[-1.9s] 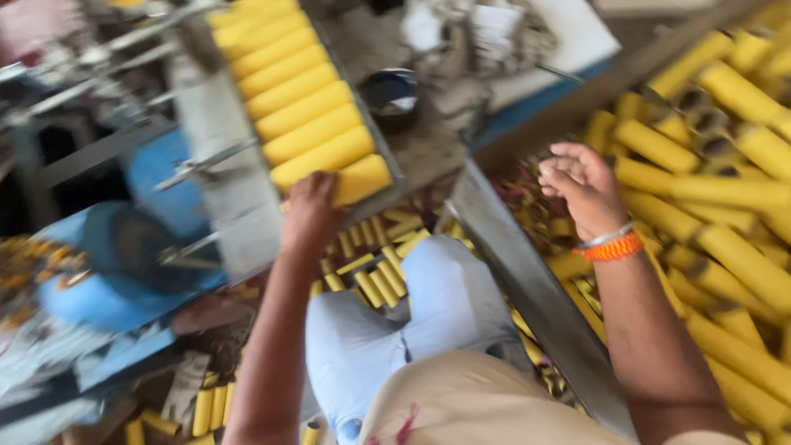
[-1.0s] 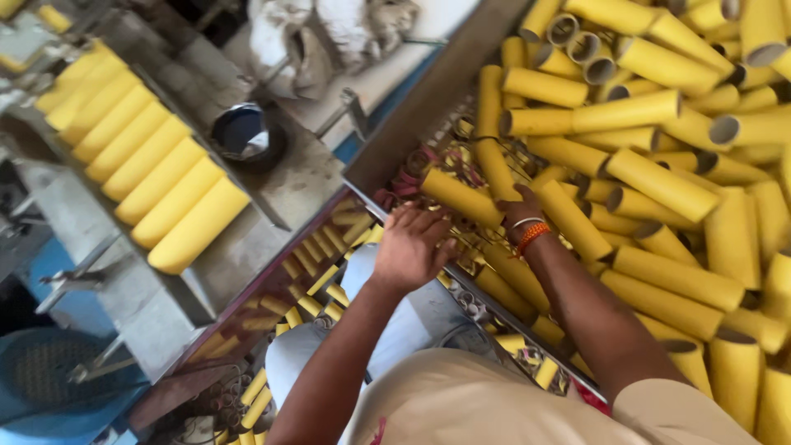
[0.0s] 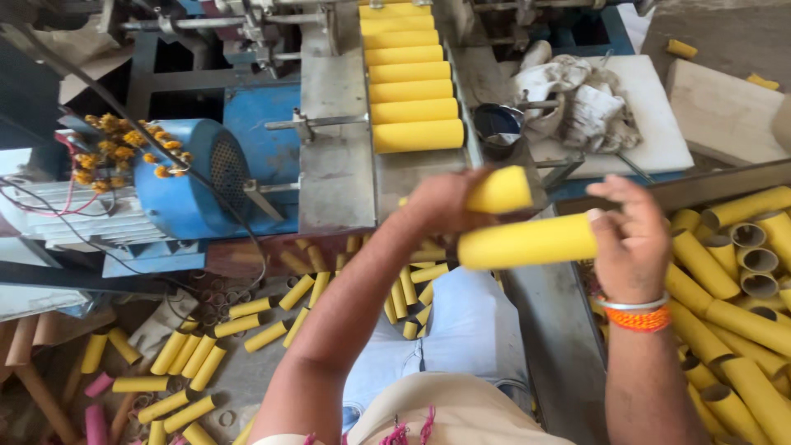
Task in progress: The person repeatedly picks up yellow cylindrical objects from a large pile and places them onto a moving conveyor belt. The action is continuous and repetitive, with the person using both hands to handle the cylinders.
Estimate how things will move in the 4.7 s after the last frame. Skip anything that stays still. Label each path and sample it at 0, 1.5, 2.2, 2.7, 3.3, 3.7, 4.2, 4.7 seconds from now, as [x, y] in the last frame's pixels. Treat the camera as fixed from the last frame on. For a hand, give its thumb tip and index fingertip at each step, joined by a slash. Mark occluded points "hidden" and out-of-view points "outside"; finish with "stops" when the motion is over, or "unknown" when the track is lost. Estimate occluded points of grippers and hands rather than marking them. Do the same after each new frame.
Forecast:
pair of yellow cardboard tubes: [513, 219] [413, 123] stops
pair of yellow cardboard tubes: hidden hidden hidden [696, 240] [415, 182] [418, 152] stops
left hand: [492, 223]/[492, 166] [591, 319]/[606, 284] [597, 317]/[599, 300] [613, 298]/[616, 235] [414, 216]/[410, 173] [476, 226]/[473, 184] [602, 318]/[609, 293] [597, 317]/[602, 287]
right hand: [593, 216]/[609, 183] [627, 345]/[648, 338] [618, 315]/[608, 297] [770, 263]/outside [475, 168]/[475, 156] [666, 302]/[668, 291] [558, 354]/[552, 349] [595, 353]/[587, 347]

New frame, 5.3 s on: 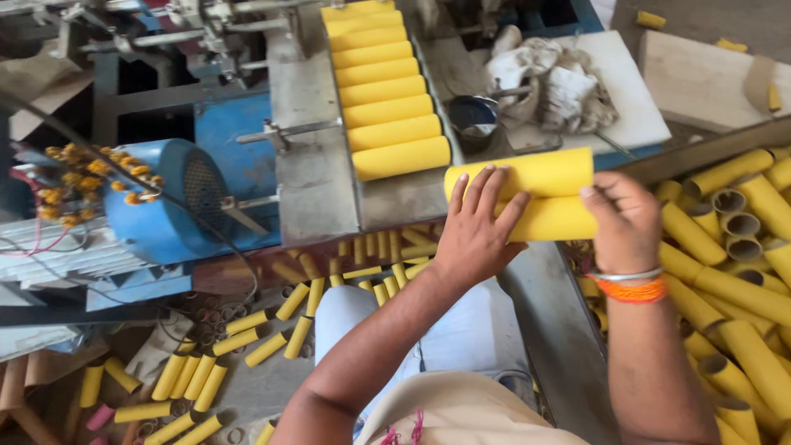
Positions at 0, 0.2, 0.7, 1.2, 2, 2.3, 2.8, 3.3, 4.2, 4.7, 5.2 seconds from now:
pair of yellow cardboard tubes: [525, 195] [494, 191] [405, 178] [360, 85] stops
pair of yellow cardboard tubes: hidden hidden hidden hidden [656, 315] [626, 307] [552, 182] [425, 187] [365, 119] stops
pair of yellow cardboard tubes: hidden hidden hidden hidden hidden hidden hidden hidden [623, 355] [592, 357] [616, 338]
left hand: [525, 249]/[528, 191] [501, 244]/[503, 193] [418, 211]/[415, 168] [501, 244]/[500, 203] [606, 306]/[607, 281] [603, 302]/[604, 275] [513, 236]/[513, 189] [441, 225]/[424, 179] [572, 286]/[573, 251] [595, 305]/[596, 288] [596, 319]/[599, 282]
right hand: [587, 192]/[589, 179] [545, 184]/[545, 175] [447, 152]/[452, 147] [640, 308]/[645, 304] [683, 338]/[710, 337] [653, 327]/[683, 318] [610, 177]/[638, 147] [462, 166]/[469, 142] [650, 337]/[657, 330] [601, 327]/[612, 316] [646, 326]/[639, 313]

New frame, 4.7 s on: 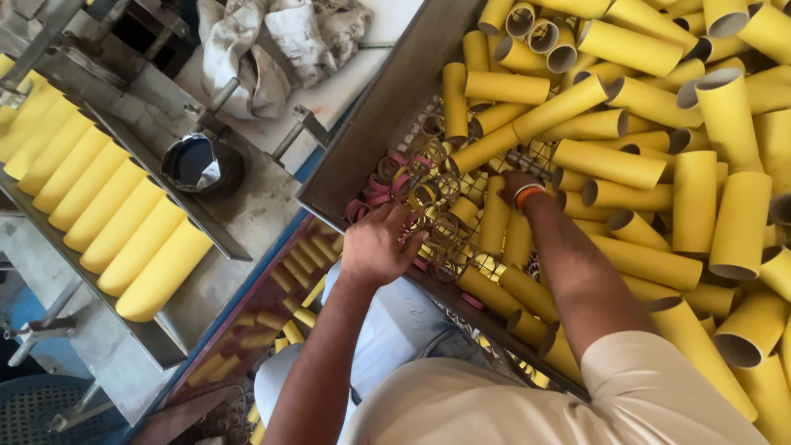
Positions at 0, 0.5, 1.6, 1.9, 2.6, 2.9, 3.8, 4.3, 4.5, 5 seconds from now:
pair of yellow cardboard tubes: [507, 224] [491, 215] [176, 265] [162, 272] [124, 272] stops
pair of yellow cardboard tubes: hidden hidden hidden hidden [568, 123] [547, 142] [466, 140] [172, 295] [141, 301] [137, 316]
left hand: [423, 234]/[415, 215] [428, 250]/[410, 210] [194, 293]/[162, 276] [205, 308]/[158, 283] [414, 227]/[393, 203] [413, 230]/[391, 209] [415, 230]/[378, 186] [231, 313]/[178, 293] [181, 333]/[138, 319] [213, 321]/[147, 306]
right hand: [498, 191]/[503, 171] [509, 182]/[499, 173] [187, 215]/[182, 207] [287, 176]/[283, 165] [525, 147]/[542, 122] [557, 118]/[577, 87] [511, 110]/[512, 87] [203, 236]/[182, 214] [159, 236]/[139, 220] [244, 217]/[243, 204]

